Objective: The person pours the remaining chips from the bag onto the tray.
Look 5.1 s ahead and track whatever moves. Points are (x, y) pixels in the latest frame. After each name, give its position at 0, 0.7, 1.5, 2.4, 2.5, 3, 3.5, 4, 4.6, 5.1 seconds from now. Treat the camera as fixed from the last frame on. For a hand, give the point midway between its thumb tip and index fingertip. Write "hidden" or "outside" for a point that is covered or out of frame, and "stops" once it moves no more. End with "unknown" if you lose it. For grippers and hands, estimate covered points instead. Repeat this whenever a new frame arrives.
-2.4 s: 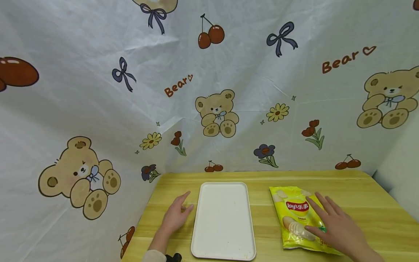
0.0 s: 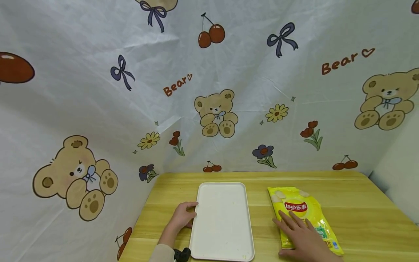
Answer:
yellow Lay's chip bag: (302, 219) (302, 219) (304, 218) (307, 217) (308, 217) (309, 216) (301, 212) (294, 210) (288, 210) (281, 209)
right hand: (277, 239) (283, 239) (287, 234) (289, 242) (289, 241) (288, 242) (283, 239) (278, 241) (272, 240) (266, 244)

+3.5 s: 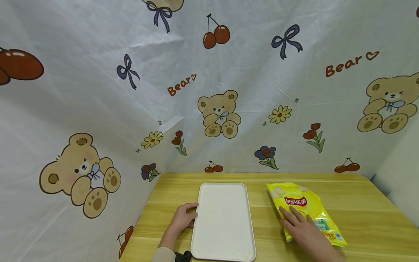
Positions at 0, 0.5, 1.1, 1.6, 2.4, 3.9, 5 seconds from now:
yellow Lay's chip bag: (303, 213) (297, 211) (291, 211) (284, 210) (274, 210) (256, 215) (240, 215)
right hand: (285, 240) (280, 242) (274, 241) (269, 244) (260, 247) (246, 252) (232, 253)

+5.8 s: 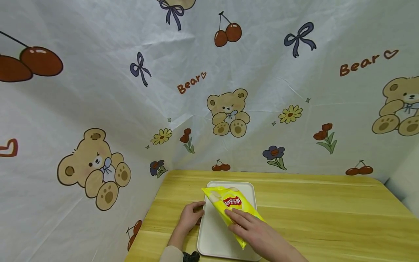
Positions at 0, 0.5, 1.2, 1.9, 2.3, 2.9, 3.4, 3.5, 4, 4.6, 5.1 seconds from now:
yellow Lay's chip bag: (237, 213) (235, 210) (233, 206) (238, 206) (242, 211) (244, 210) (246, 208) (246, 207) (247, 201) stops
pile of potato chips: hidden (245, 199) (247, 200) hidden hidden hidden (229, 213) (230, 214) (234, 217) (235, 217) (236, 220)
right hand: (238, 237) (238, 228) (244, 224) (244, 218) (244, 214) (247, 206) (251, 202) (251, 200) (253, 190) (250, 189) (249, 188)

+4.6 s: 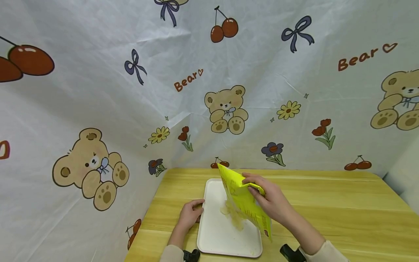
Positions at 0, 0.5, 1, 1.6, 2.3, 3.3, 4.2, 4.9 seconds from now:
yellow Lay's chip bag: (245, 198) (245, 197) (246, 192) (246, 198) (246, 198) (252, 198) (261, 197) (274, 196)
right hand: (248, 187) (248, 186) (251, 182) (250, 183) (248, 187) (255, 189) (265, 191) (282, 192)

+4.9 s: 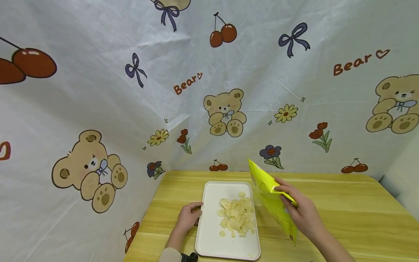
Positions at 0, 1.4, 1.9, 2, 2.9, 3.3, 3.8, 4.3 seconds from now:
yellow Lay's chip bag: (272, 197) (298, 205) (302, 207) (302, 208) (305, 213) (306, 215) stops
right hand: (280, 194) (302, 204) (305, 210) (304, 212) (297, 222) (295, 223) (294, 225) (288, 227)

